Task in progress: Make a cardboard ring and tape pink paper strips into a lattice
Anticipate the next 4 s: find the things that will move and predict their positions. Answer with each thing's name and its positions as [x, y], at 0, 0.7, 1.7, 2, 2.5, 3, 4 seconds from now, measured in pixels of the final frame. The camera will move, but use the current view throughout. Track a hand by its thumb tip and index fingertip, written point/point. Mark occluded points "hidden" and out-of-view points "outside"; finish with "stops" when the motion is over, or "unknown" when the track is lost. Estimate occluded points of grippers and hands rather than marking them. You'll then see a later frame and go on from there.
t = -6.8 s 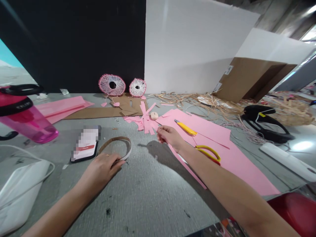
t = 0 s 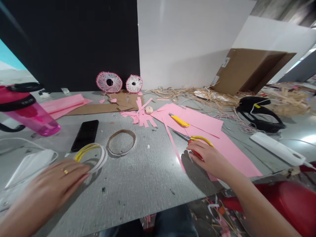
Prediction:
larger white tape roll with yellow core: [92, 158] [127, 124] [140, 144] [146, 131] [150, 130] [135, 150] [126, 147]
smaller white tape roll with yellow core: [88, 157] [115, 124] [113, 122] stops
left hand: [85, 177]/[90, 170] [118, 126]/[122, 130] [133, 149]/[132, 153] [120, 137]/[123, 136] [127, 145]/[132, 146] [127, 147]/[135, 139] [132, 155]/[131, 160]
right hand: [191, 152]/[187, 152] [173, 142]/[166, 137] [149, 135]/[148, 143] [153, 132]/[153, 139] [152, 133]/[151, 138] [142, 160]/[144, 165] [143, 159]/[132, 150]

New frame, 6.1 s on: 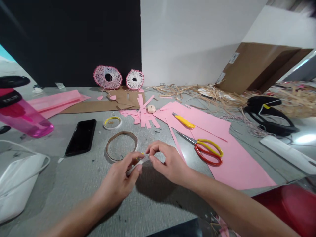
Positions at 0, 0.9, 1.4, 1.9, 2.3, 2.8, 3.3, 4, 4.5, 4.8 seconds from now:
red and yellow handled scissors: [201, 147] [200, 146] [213, 139] [190, 146] [172, 171] [163, 176] [162, 175] [162, 175] [166, 173] [168, 176]
larger white tape roll with yellow core: [139, 163] [137, 159] [137, 160] [133, 157] [126, 158] stops
left hand: [140, 165]/[144, 158] [141, 165]/[141, 168] [140, 166]/[141, 171] [137, 160]/[136, 162] [133, 154]/[131, 158] [135, 157]/[133, 160] [136, 157]/[134, 160] [135, 157]/[134, 160] [136, 155]/[133, 159] [134, 156]/[133, 157]
right hand: [152, 157]/[152, 159] [208, 152]/[202, 145] [209, 148]/[210, 143] [182, 155]/[188, 152] [168, 187]/[174, 174] [157, 192]/[165, 178] [155, 190]/[165, 178] [155, 190]/[164, 178] [160, 182]/[170, 177] [163, 189]/[171, 179]

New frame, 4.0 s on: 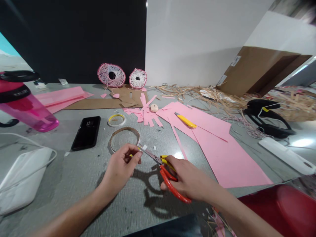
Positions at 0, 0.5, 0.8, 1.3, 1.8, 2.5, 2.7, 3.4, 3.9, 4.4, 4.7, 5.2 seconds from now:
red and yellow handled scissors: [166, 170] [170, 168] [171, 171] [168, 171] [168, 171] [171, 171] [172, 172] [176, 170] [176, 172] [187, 170] [183, 156] [173, 145]
larger white tape roll with yellow core: [132, 156] [133, 155] [132, 155] [132, 157] [133, 157] [136, 151] [136, 151] [138, 149] [138, 150] [134, 149] [136, 151] [137, 155]
left hand: [141, 152]/[139, 155] [141, 151]/[138, 154] [139, 152]/[138, 152] [139, 153]/[139, 153] [141, 153]/[139, 153] [141, 152]/[138, 145] [135, 146]/[138, 144] [147, 161]/[148, 161] [146, 160]/[147, 163] [135, 147]/[139, 145] [138, 149]/[140, 134] [130, 143]/[137, 137]
right hand: [159, 184]/[167, 173] [163, 176]/[173, 173] [166, 184]/[174, 175] [161, 182]/[170, 173] [163, 180]/[169, 173] [166, 180]/[173, 173] [169, 182]/[171, 170] [177, 179]/[181, 169] [177, 183]/[181, 170] [186, 176]/[187, 168] [171, 164]/[180, 161] [165, 147]/[169, 142]

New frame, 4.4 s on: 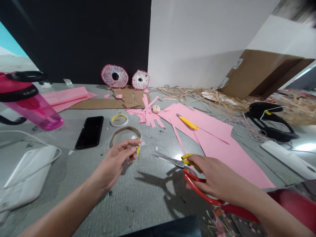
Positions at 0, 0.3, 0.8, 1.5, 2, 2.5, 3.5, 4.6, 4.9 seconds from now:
red and yellow handled scissors: [189, 170] [185, 156] [176, 145] [189, 150] [194, 151] stops
larger white tape roll with yellow core: [136, 148] [138, 150] [139, 154] [138, 152] [145, 156] [173, 166] [159, 169] [163, 177] [163, 177]
left hand: [138, 147]/[141, 145] [141, 149]/[143, 134] [134, 142]/[140, 136] [129, 139]/[139, 132] [126, 146]/[147, 142] [131, 147]/[147, 150] [132, 146]/[152, 151] [127, 184]/[150, 144] [131, 193]/[153, 146]
right hand: [188, 176]/[188, 169] [173, 164]/[182, 162] [167, 147]/[170, 143] [195, 154]/[193, 152] [153, 151]/[149, 151] [158, 145]/[155, 145] [159, 156]/[153, 159] [155, 165]/[150, 164] [152, 166]/[149, 156]

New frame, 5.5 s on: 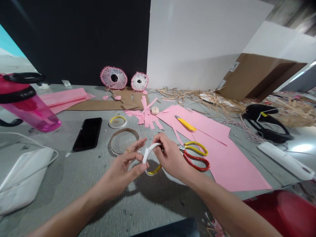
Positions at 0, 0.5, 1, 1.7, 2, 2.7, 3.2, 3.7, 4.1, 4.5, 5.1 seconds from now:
red and yellow handled scissors: [191, 153] [191, 153] [191, 153] [191, 153] [188, 151] [187, 164] [167, 171] [165, 171] [162, 171] stops
larger white tape roll with yellow core: [154, 159] [141, 151] [141, 155] [141, 160] [139, 158] [131, 150] [129, 154] [129, 153] [129, 156] stops
left hand: [149, 166]/[148, 169] [141, 162]/[142, 166] [142, 161]/[141, 166] [146, 162]/[148, 164] [146, 158]/[145, 160] [137, 150]/[136, 154] [135, 149]/[135, 153] [135, 149]/[135, 153] [137, 152]/[137, 154] stops
right hand: [155, 147]/[153, 146] [151, 152]/[151, 154] [156, 150]/[156, 152] [165, 160]/[160, 156] [194, 154]/[190, 148] [186, 175]/[182, 159] [166, 194]/[163, 163] [163, 194]/[162, 163] [159, 192]/[159, 164] [160, 189]/[160, 165] [166, 183]/[161, 165]

